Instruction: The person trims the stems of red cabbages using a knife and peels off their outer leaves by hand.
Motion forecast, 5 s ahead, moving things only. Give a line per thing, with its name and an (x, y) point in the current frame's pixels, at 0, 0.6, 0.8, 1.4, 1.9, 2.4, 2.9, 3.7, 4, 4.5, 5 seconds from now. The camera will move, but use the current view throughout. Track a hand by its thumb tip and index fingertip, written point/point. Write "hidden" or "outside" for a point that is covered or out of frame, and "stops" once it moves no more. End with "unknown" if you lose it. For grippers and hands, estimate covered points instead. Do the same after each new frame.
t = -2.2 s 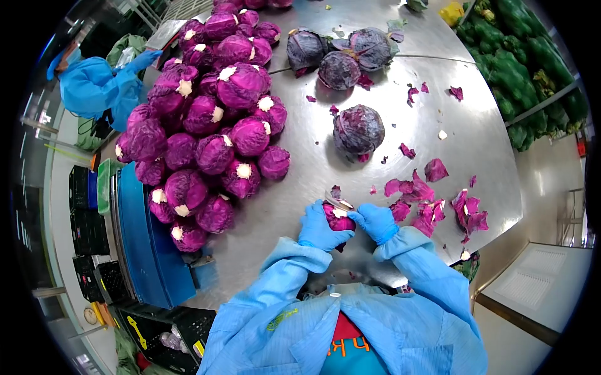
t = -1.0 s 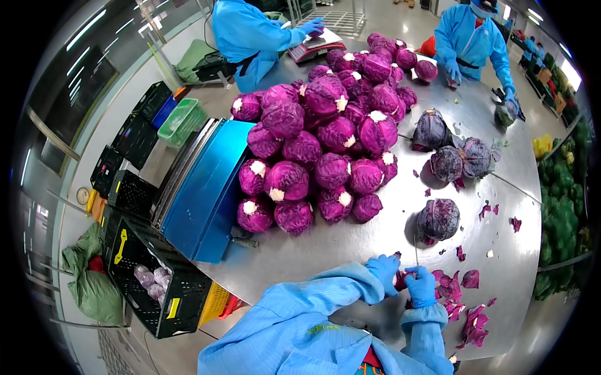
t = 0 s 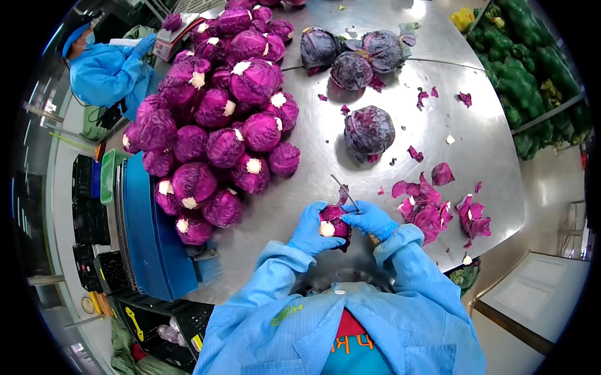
red cabbage: (333, 224) (328, 226) (331, 222) (328, 231) (331, 234) (337, 239) (347, 245) (345, 246) (347, 248) (346, 250) (351, 246)
curved knife with wooden handle: (351, 200) (386, 191) (351, 224) (409, 184) (337, 220) (351, 226) (352, 231) (357, 228) (369, 220) (415, 208) (359, 214)
left hand: (341, 244)/(324, 205) (332, 246)/(320, 206) (335, 241)/(321, 202) (328, 251)/(325, 209) (330, 250)/(324, 207) (347, 255)/(317, 220) (353, 257)/(340, 227) (354, 262)/(337, 227) (349, 266)/(339, 226) (343, 264)/(344, 228) (352, 264)/(353, 227)
right hand: (343, 216)/(344, 212) (381, 210)/(387, 194) (340, 233)/(350, 209) (404, 198)/(410, 187) (339, 237)/(339, 212) (334, 248)/(347, 227) (354, 250)/(358, 246) (352, 243)/(360, 239) (366, 229)/(375, 233) (404, 219)/(412, 216) (357, 230)/(360, 225)

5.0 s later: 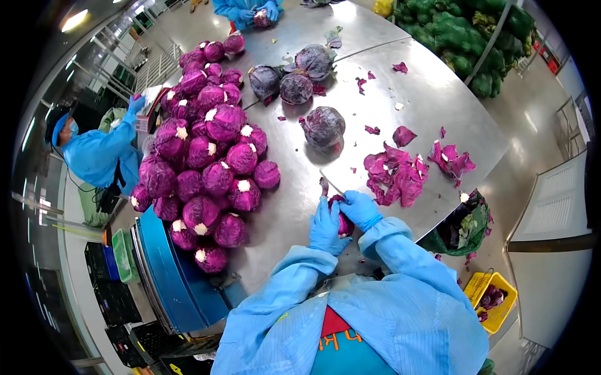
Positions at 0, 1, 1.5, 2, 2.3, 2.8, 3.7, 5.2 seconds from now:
red cabbage: (341, 218) (324, 219) (316, 218) (325, 223) (312, 222) (309, 220) (296, 231) (303, 230)
curved knife with wooden handle: (337, 190) (355, 187) (336, 201) (329, 202) (325, 202) (324, 204) hidden (328, 206)
left hand: (350, 234)/(335, 200) (329, 236)/(312, 203) (325, 227)/(310, 208) (336, 243)/(327, 206) outside/(333, 370) (269, 364)/(311, 319) (298, 231)/(290, 223) (322, 244)/(281, 219)
right hand: (341, 204)/(343, 200) (357, 193)/(358, 194) (325, 216)/(327, 209) (334, 213)/(330, 200) (332, 213)/(328, 203) (331, 214)/(329, 208) (351, 207)/(358, 185) (322, 227)/(328, 216)

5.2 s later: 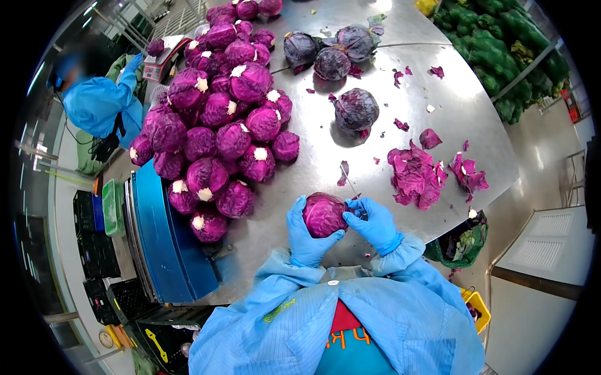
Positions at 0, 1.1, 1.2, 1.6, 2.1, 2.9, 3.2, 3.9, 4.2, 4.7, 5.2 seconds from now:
red cabbage: (324, 216) (339, 225) (340, 227) (342, 228) (347, 227) (339, 223) (333, 231) (329, 210) (335, 211) (338, 209) (340, 207)
curved knife with wooden handle: (355, 194) (371, 210) (371, 210) (376, 216) (350, 197) (365, 204) (363, 189) (353, 196) (342, 217) (346, 211) (344, 201)
left hand: (341, 234)/(302, 199) (348, 250)/(323, 204) (349, 251)/(326, 204) (346, 255)/(328, 205) (351, 252)/(339, 201) (327, 224)/(335, 207) (317, 224)/(330, 217) (334, 232)/(316, 192) (348, 229)/(320, 199) (352, 226)/(320, 196) (355, 222)/(321, 196)
right hand: (345, 215)/(351, 205) (359, 216)/(360, 196) (355, 222)/(352, 204) (364, 213)/(367, 211) (347, 224)/(354, 200) (350, 207)/(352, 200) (364, 203)/(370, 203) (354, 202)/(349, 206) (347, 228)/(354, 231) (352, 219)/(357, 225) (349, 207)/(357, 216)

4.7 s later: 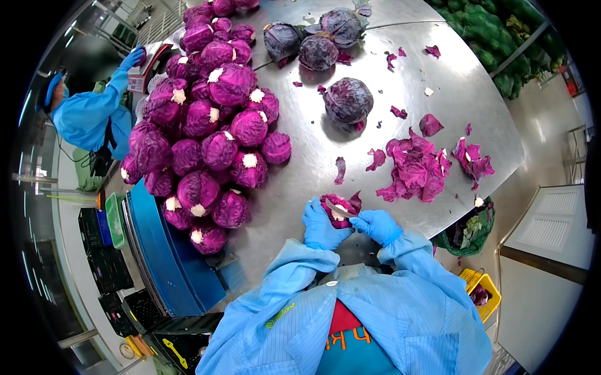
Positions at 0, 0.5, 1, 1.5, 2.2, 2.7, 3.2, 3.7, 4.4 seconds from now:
red cabbage: (336, 212) (338, 210) (339, 209) (339, 206) (319, 223) (316, 226) (319, 221) (318, 221) (313, 229)
curved knife with wooden handle: (345, 214) (342, 203) (367, 202) (338, 192) (397, 158) (334, 215) (374, 193) (413, 169) (445, 179)
pile of peeled cabbage leaves: (416, 168) (416, 168) (416, 168) (416, 168) (416, 168) (416, 168) (416, 168) (412, 167) (458, 167)
left hand: (353, 228)/(316, 199) (355, 224)/(317, 199) (353, 225)/(322, 199) (353, 224)/(320, 192) (329, 232)/(308, 205) (322, 231)/(305, 210) (329, 222)/(300, 205) (329, 221)/(305, 210) (310, 226)/(308, 217)
right hand: (351, 222)/(358, 226) (347, 210)/(357, 217) (353, 206)/(357, 203) (344, 208)/(343, 198) (404, 170)/(405, 160) (327, 216)/(328, 213) (354, 223)/(353, 223) (413, 176)/(414, 161) (439, 171)/(436, 163)

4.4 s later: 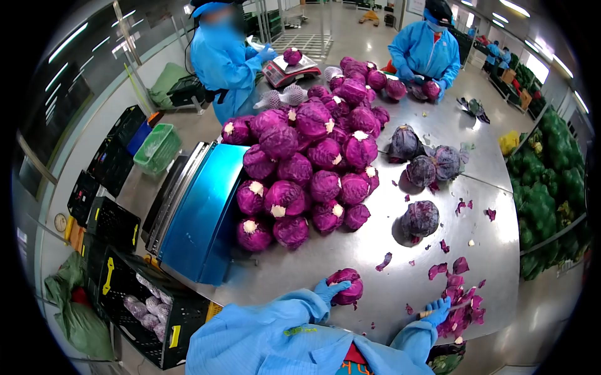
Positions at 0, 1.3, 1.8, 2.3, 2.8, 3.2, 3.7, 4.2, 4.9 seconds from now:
red cabbage: (346, 287) (374, 303) (367, 311) (366, 302) (364, 306) (333, 305) (342, 321) (348, 309) (365, 301)
curved knife with wooden handle: (447, 309) (408, 296) (419, 288) (403, 284) (398, 293) (354, 290) (406, 303) (409, 307) (447, 327)
left hand: (349, 283)/(345, 277) (367, 289)/(379, 291) (369, 302)/(377, 296) (363, 292)/(375, 295) (366, 288)/(377, 293) (328, 293)/(351, 292) (344, 325)/(355, 304) (339, 319)/(358, 288) (369, 316)/(363, 279)
right hand: (447, 301)/(447, 295) (393, 308)/(400, 295) (418, 284)/(416, 285) (386, 301)/(399, 276) (389, 292)/(392, 288) (342, 289)/(345, 284) (388, 300)/(393, 302) (388, 315)/(409, 293) (418, 348)/(425, 340)

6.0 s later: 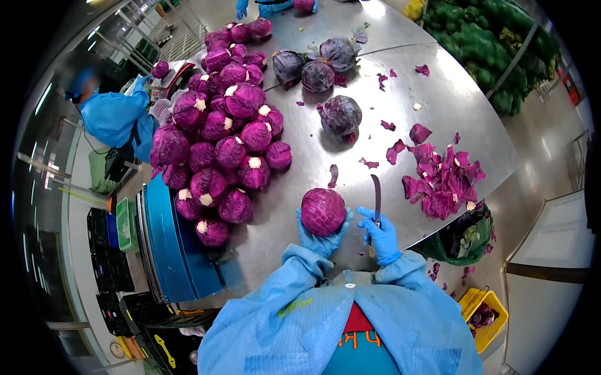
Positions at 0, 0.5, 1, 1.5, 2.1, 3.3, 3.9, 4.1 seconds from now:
red cabbage: (323, 212) (322, 212) (317, 207) (319, 211) (333, 223) (328, 207) (351, 221) (350, 222)
curved knife with wooden handle: (377, 206) (356, 236) (378, 210) (368, 222) (366, 199) (380, 209) (375, 189) (359, 207)
left hand: (298, 210)/(332, 201) (296, 210)/(333, 204) (292, 206)/(329, 196) (296, 209)/(323, 205) (331, 213)/(327, 209) (308, 198)/(328, 200) (357, 234)/(341, 203) (352, 240)/(340, 200)
right hand: (366, 220)/(362, 211) (352, 259)/(340, 257) (365, 220)/(358, 214) (358, 230)/(350, 225) (358, 205)/(353, 204) (373, 216)/(371, 207) (371, 205)/(371, 190) (355, 211)/(353, 198)

